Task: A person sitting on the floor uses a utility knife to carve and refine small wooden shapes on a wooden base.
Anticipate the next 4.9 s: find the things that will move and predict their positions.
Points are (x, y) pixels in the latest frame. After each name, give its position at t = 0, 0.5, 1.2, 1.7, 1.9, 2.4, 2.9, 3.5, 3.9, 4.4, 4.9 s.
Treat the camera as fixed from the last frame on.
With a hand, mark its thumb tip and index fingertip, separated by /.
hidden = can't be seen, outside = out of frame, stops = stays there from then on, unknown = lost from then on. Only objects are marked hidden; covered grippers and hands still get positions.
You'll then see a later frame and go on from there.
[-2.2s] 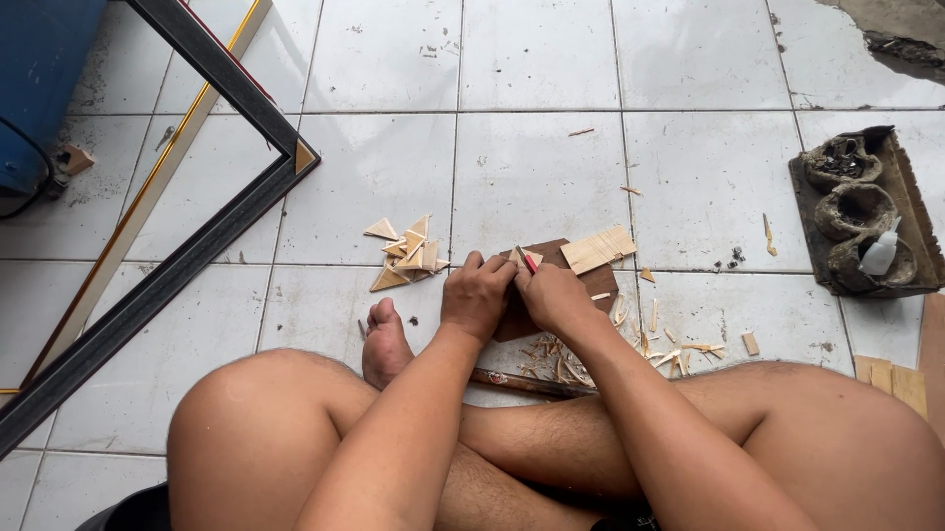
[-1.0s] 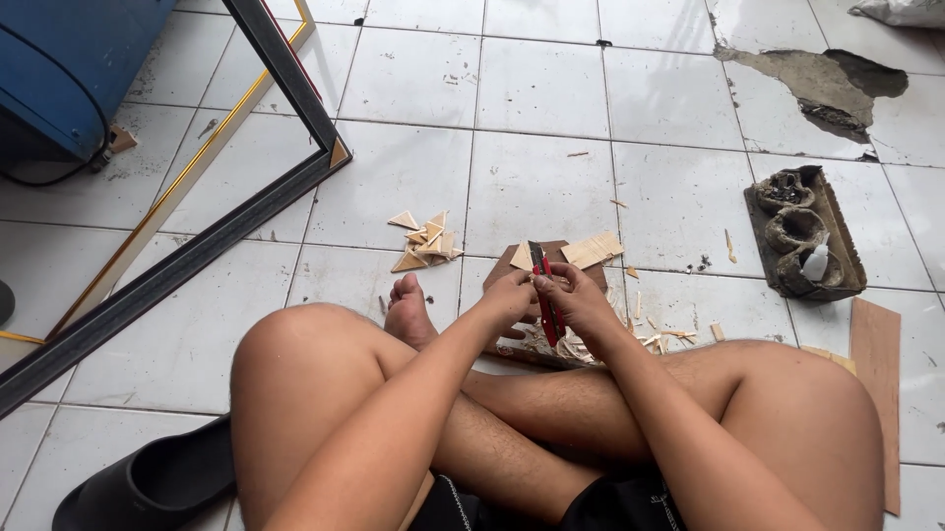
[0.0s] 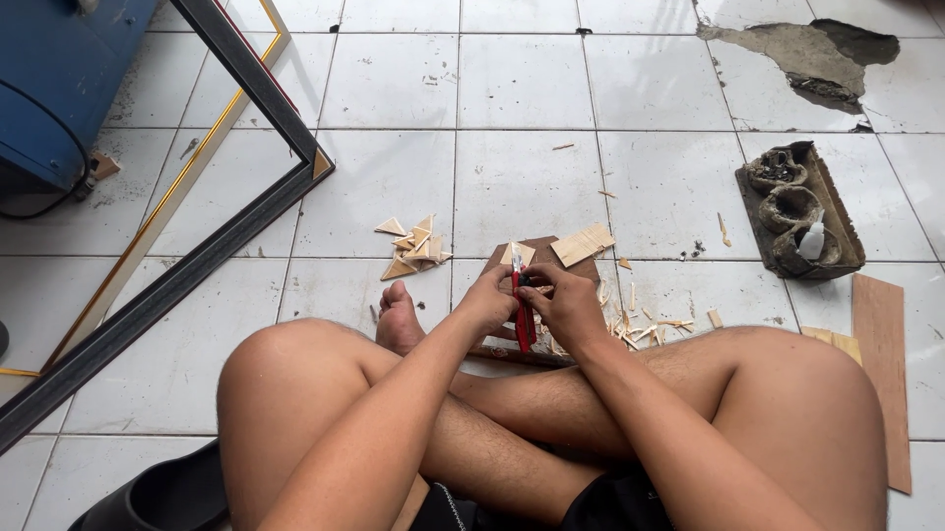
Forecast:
right hand: (523, 286)/(524, 269) (522, 287)/(525, 273) (533, 266)/(540, 306) (526, 281)/(540, 307) (527, 270)/(542, 300) (531, 270)/(540, 322) (532, 269)/(537, 316) (522, 276)/(535, 294) (532, 270)/(537, 315) (529, 272)/(541, 299) (522, 282)/(533, 288)

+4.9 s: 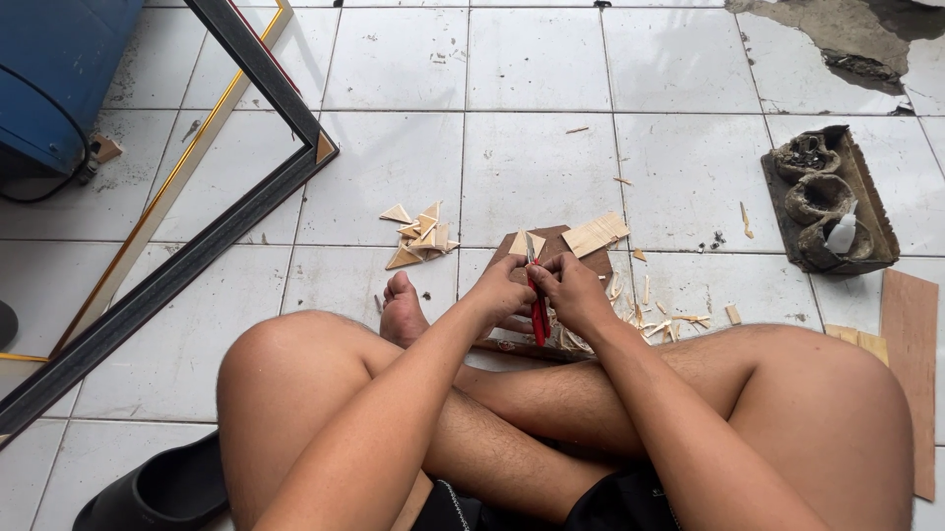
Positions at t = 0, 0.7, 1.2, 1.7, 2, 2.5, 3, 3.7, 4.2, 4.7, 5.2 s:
red utility knife: (537, 299) (537, 302) (538, 302) (538, 300) (531, 298) (539, 300) (538, 299) (532, 290) (532, 291) (604, 277) (579, 272)
left hand: (532, 299)/(527, 259) (532, 304)/(534, 263) (536, 305)/(537, 263) (529, 301)/(534, 257) (527, 303)/(528, 259) (535, 299)/(534, 255) (533, 302)/(539, 258) (474, 270)/(482, 250) (496, 296)/(502, 258) (503, 284)/(509, 254) (523, 261)/(537, 236)
right hand: (533, 272)/(544, 279) (533, 278)/(547, 289) (537, 276)/(547, 295) (535, 277)/(551, 282) (535, 288)/(542, 281) (537, 267)/(553, 290) (535, 281)/(553, 287) (534, 291)/(544, 312) (528, 299)/(549, 306) (608, 239)/(590, 256) (579, 237)/(564, 248)

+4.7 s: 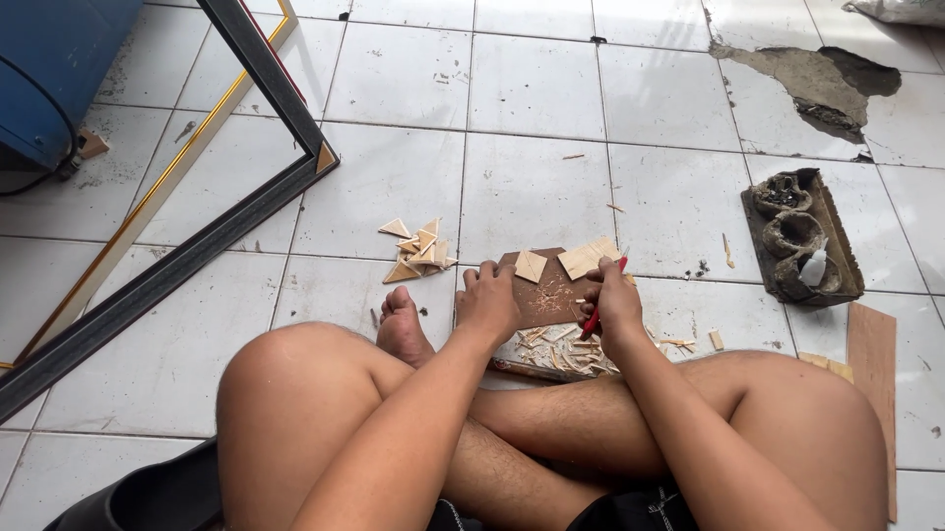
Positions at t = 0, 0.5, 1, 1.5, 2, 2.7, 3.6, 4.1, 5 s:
red utility knife: (602, 296) (578, 291) (576, 288) (561, 258) (537, 262) (542, 289) (575, 275) (569, 277) (536, 300)
small light wood piece: (530, 265) (540, 260) (530, 257) (530, 268) (526, 264) (533, 274) (547, 291) (507, 282) (501, 283)
left hand: (504, 300)/(510, 271) (525, 278)/(538, 255) (510, 255)/(515, 246) (516, 277)/(518, 278) (515, 275)/(517, 275) (518, 278)/(514, 281) (532, 278)/(543, 280) (505, 285)/(503, 279) (493, 285)/(502, 293)
right hand: (608, 261)/(589, 276) (578, 258)/(564, 268) (561, 269)/(562, 275) (550, 261)/(549, 283) (529, 268)/(547, 285) (534, 301)/(552, 315) (554, 293)/(559, 278) (557, 299)/(565, 288) (535, 314)/(534, 309)

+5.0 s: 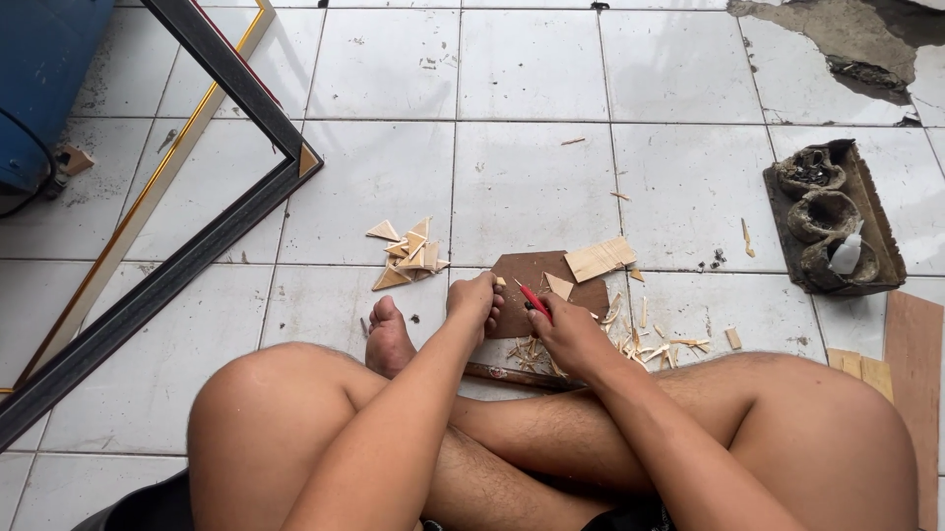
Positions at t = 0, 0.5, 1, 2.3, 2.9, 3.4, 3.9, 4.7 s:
red utility knife: (534, 301) (532, 305) (531, 309) (529, 301) (528, 305) (526, 298) (567, 287) (533, 308)
left hand: (490, 284)/(501, 292) (495, 283)/(505, 294) (494, 281)/(504, 293) (495, 282)/(505, 295) (497, 282)/(506, 295) (495, 281)/(504, 295) (509, 277)/(511, 293) (496, 281)/(496, 294)
right hand: (533, 317)/(533, 310) (530, 319)/(544, 323) (528, 321)/(547, 328) (526, 312)/(540, 326) (525, 314)/(540, 327) (521, 309)/(539, 323) (547, 292)/(555, 317) (531, 311)/(538, 331)

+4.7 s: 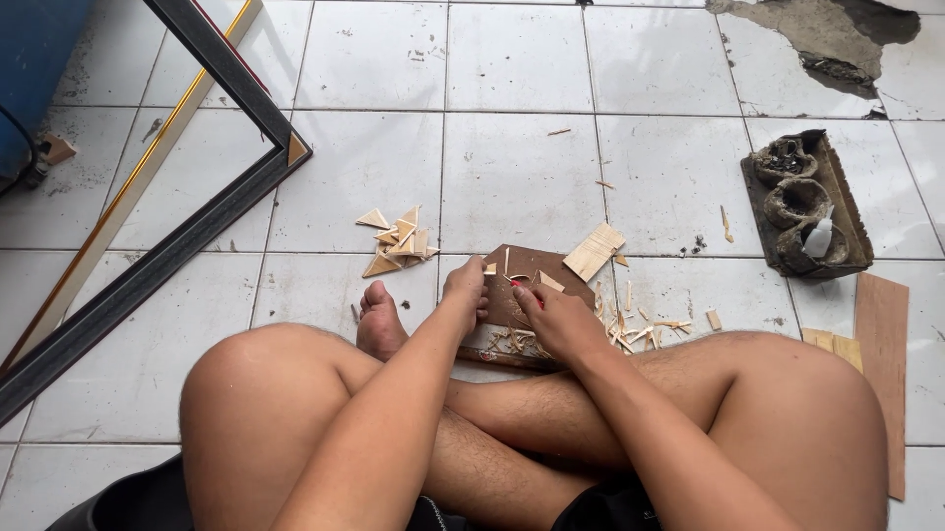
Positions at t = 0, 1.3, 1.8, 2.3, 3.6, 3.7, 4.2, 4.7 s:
red utility knife: (518, 288) (511, 280) (514, 288) (510, 280) (568, 272) (580, 271) (555, 269) (531, 263)
small light wood piece: (490, 268) (491, 271) (492, 269) (491, 271) (538, 274) (527, 261) (474, 259) hidden
light wood triangle: (551, 280) (551, 280) (551, 280) (551, 280) (540, 273) (529, 261) hidden hidden
left hand: (482, 263)/(482, 276) (483, 267)/(487, 277) (482, 267)/(486, 279) (482, 268)/(486, 278) (534, 261)/(514, 286) (523, 250)/(508, 278) (477, 263)/(476, 259) (488, 306)/(474, 264)
right hand: (516, 290)/(523, 311) (506, 283)/(523, 301) (505, 287)/(520, 310) (505, 282)/(522, 300) (551, 246)/(562, 267) (565, 243)/(564, 260) (536, 298)/(556, 288) (508, 288)/(520, 287)

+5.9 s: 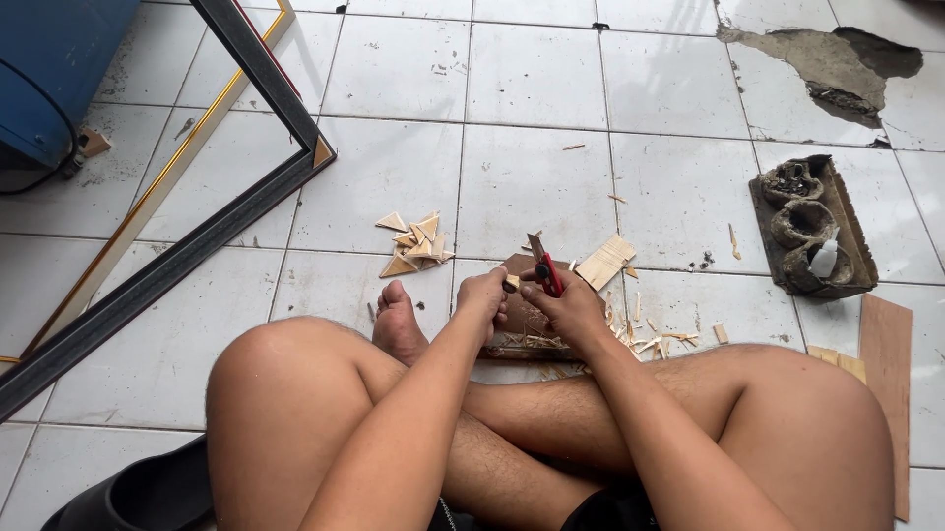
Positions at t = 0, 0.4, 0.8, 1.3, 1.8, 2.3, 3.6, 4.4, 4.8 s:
red utility knife: (548, 271) (543, 269) (527, 254) (547, 260) (540, 285) (528, 296) (528, 297) (539, 292) (562, 292)
small light wood piece: (511, 282) (510, 277) (508, 264) (516, 263) (505, 276) (505, 277) (507, 278) (504, 277) (516, 276)
left hand: (500, 272)/(510, 290) (514, 285)/(515, 282) (498, 297)/(497, 289) (503, 271)/(506, 267) (497, 288)/(498, 285) (497, 285)/(498, 284) (497, 291)/(497, 286) (498, 287)/(495, 284) (519, 290)/(515, 280)
right hand: (522, 295)/(529, 280) (526, 281)/(530, 279) (529, 268)/(523, 245) (521, 279)/(527, 274) (532, 294)/(540, 304) (525, 311)/(542, 321) (523, 312)/(545, 325) (543, 299)/(543, 326) (540, 283)/(543, 281)

